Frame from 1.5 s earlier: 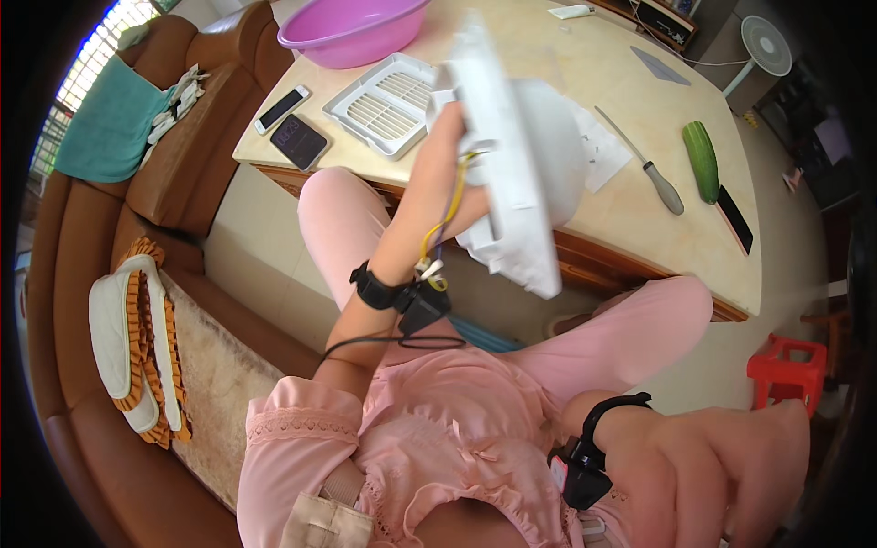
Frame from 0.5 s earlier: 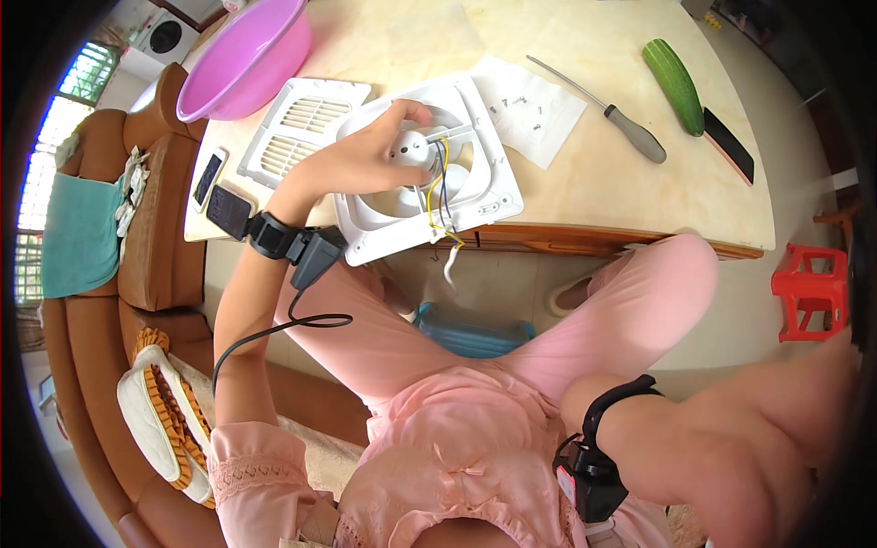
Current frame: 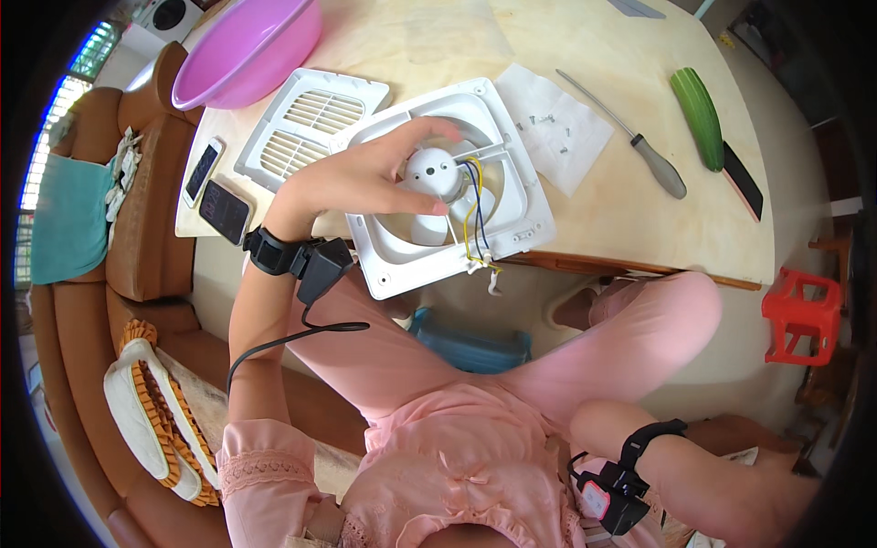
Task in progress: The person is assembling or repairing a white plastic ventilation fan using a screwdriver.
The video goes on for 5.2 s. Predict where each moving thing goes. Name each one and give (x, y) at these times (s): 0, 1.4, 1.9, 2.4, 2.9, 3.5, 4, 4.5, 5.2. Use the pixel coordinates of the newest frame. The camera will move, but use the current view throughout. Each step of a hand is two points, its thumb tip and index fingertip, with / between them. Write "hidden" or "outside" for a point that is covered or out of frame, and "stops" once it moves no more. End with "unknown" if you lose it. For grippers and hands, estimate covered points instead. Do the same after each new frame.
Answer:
small metal screw: hidden (569, 157) (569, 159) (568, 157) (560, 130) (463, 163) (472, 172) stops
left hand: (437, 208)/(456, 141) (422, 220)/(455, 161) (425, 220)/(455, 159) (427, 219)/(454, 155) (424, 212)/(444, 142) (437, 208)/(444, 151) stops

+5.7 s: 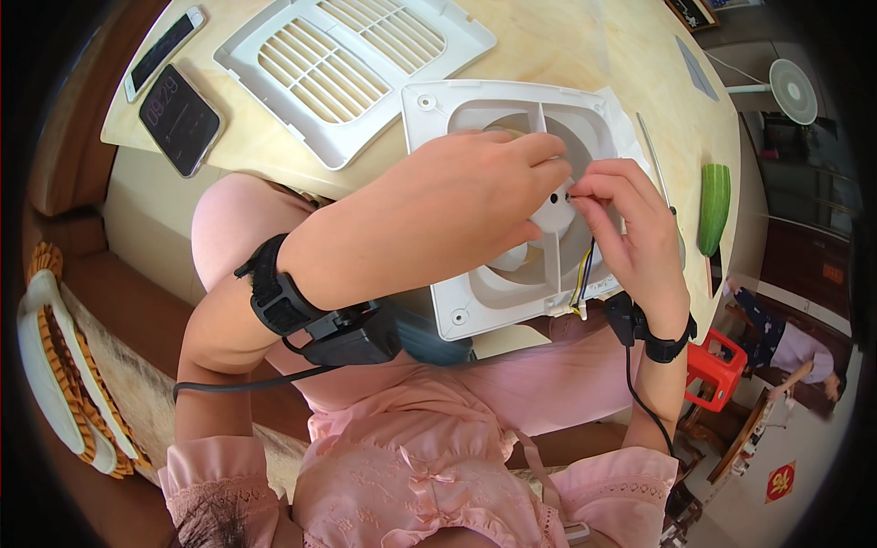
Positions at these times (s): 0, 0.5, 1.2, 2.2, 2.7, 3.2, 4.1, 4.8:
left hand: (519, 227)/(555, 175) (517, 227)/(552, 179) (519, 225)/(551, 173) (518, 227)/(552, 176) (517, 227)/(556, 176) (518, 227)/(556, 175) (541, 205)/(565, 180) (533, 199)/(547, 187)
right hand: (577, 203)/(580, 189) (578, 208)/(581, 191) (586, 206)/(583, 184) (576, 207)/(579, 188) (577, 205)/(578, 188) (577, 208)/(578, 189) (573, 203)/(581, 190) (668, 239)/(675, 228)

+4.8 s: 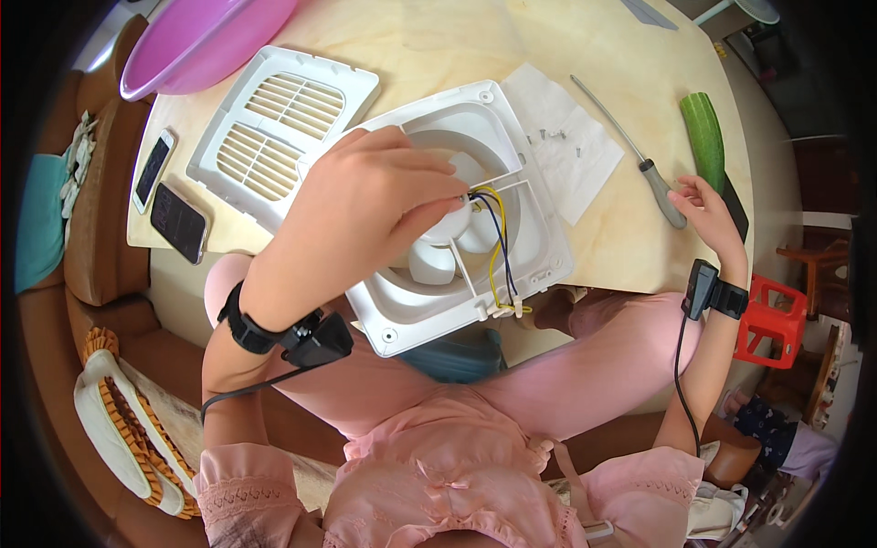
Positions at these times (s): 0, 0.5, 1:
gray-handled screwdriver: (639, 153) (713, 153) (751, 195)
right hand: (669, 197)/(677, 183) (773, 186)/(766, 170) unknown

